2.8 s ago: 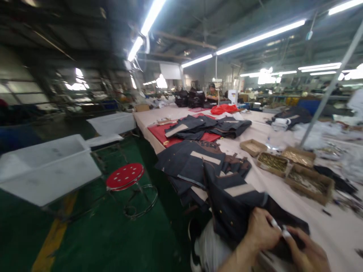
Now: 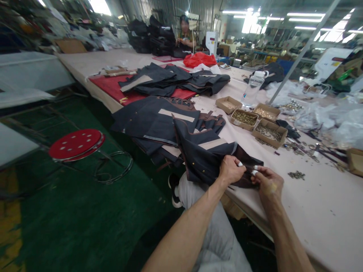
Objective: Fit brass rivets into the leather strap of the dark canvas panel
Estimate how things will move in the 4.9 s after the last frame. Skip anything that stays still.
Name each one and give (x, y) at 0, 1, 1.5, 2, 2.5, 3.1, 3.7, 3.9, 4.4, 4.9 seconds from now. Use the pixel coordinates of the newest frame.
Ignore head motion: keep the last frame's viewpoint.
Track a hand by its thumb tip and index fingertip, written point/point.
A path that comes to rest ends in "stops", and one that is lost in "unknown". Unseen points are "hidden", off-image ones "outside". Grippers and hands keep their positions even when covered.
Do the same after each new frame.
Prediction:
right hand: (253, 171)/(255, 168) (253, 171)/(251, 170) (259, 172)/(256, 170) (251, 171)/(251, 171) (253, 171)/(252, 171) (248, 171)/(249, 170) (246, 175)/(245, 168) (246, 179)/(243, 171) (246, 172)/(247, 172) (246, 170)/(248, 170)

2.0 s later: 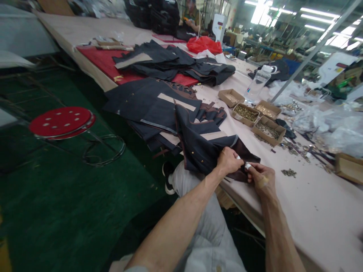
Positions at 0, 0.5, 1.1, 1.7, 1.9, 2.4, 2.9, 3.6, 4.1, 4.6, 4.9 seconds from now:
left hand: (241, 163)/(240, 162) (241, 162)/(239, 161) (242, 163)/(239, 162) (238, 166)/(240, 165) (238, 166)/(239, 166) (238, 167)/(240, 166) (239, 165)/(242, 162) (231, 155)/(233, 152) (228, 157)/(231, 153) stops
right hand: (248, 166)/(248, 165) (250, 165)/(249, 165) (246, 165)/(246, 165) (244, 169)/(244, 162) (244, 172)/(242, 164) (244, 165)/(245, 166) (245, 164)/(246, 164) (239, 163)/(237, 159) stops

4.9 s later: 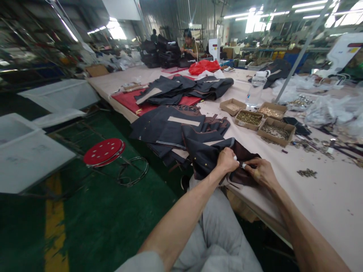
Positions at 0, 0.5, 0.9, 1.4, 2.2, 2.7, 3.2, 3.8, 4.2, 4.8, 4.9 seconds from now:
dark canvas panel with leather strap: (214, 154) (216, 152) (215, 149) (216, 153) (214, 153) (213, 153) (214, 153) (214, 152) (213, 151) (230, 162) (232, 162)
left hand: (235, 165)/(236, 161) (235, 160)/(234, 154) (233, 156)/(233, 154) (232, 162)/(232, 157) (232, 164)/(232, 161) (234, 163)/(232, 161) (234, 163)/(231, 160) (230, 160)/(231, 159) (229, 159)/(231, 158) (228, 156)/(224, 141) (228, 154)/(224, 136)
right hand: (246, 166)/(244, 165) (247, 167)/(245, 163) (320, 171)/(320, 170) (313, 179)/(321, 185) (240, 167)/(240, 167) (240, 165)/(240, 165) (240, 164)/(239, 163) (240, 161)/(240, 160) (239, 163)/(241, 161) (261, 159)/(255, 153) (262, 159)/(255, 152)

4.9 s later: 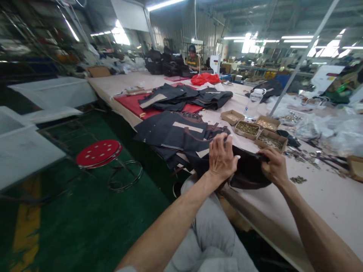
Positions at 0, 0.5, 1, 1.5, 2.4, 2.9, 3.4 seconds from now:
dark canvas panel with leather strap: (238, 165) (232, 152) (242, 160) (250, 160) (258, 175) (261, 176) (256, 170)
left hand: (236, 157)/(233, 141) (222, 128)/(226, 125) (209, 146)/(210, 144) (231, 125)/(229, 122) (246, 170)/(247, 171) (249, 178)/(252, 177) (250, 184)/(254, 180)
right hand: (263, 163)/(257, 157) (259, 156)/(259, 147) (276, 125)/(267, 123) (271, 123)/(263, 120) (283, 178)/(286, 181) (284, 189)/(285, 199) (271, 171)/(271, 167)

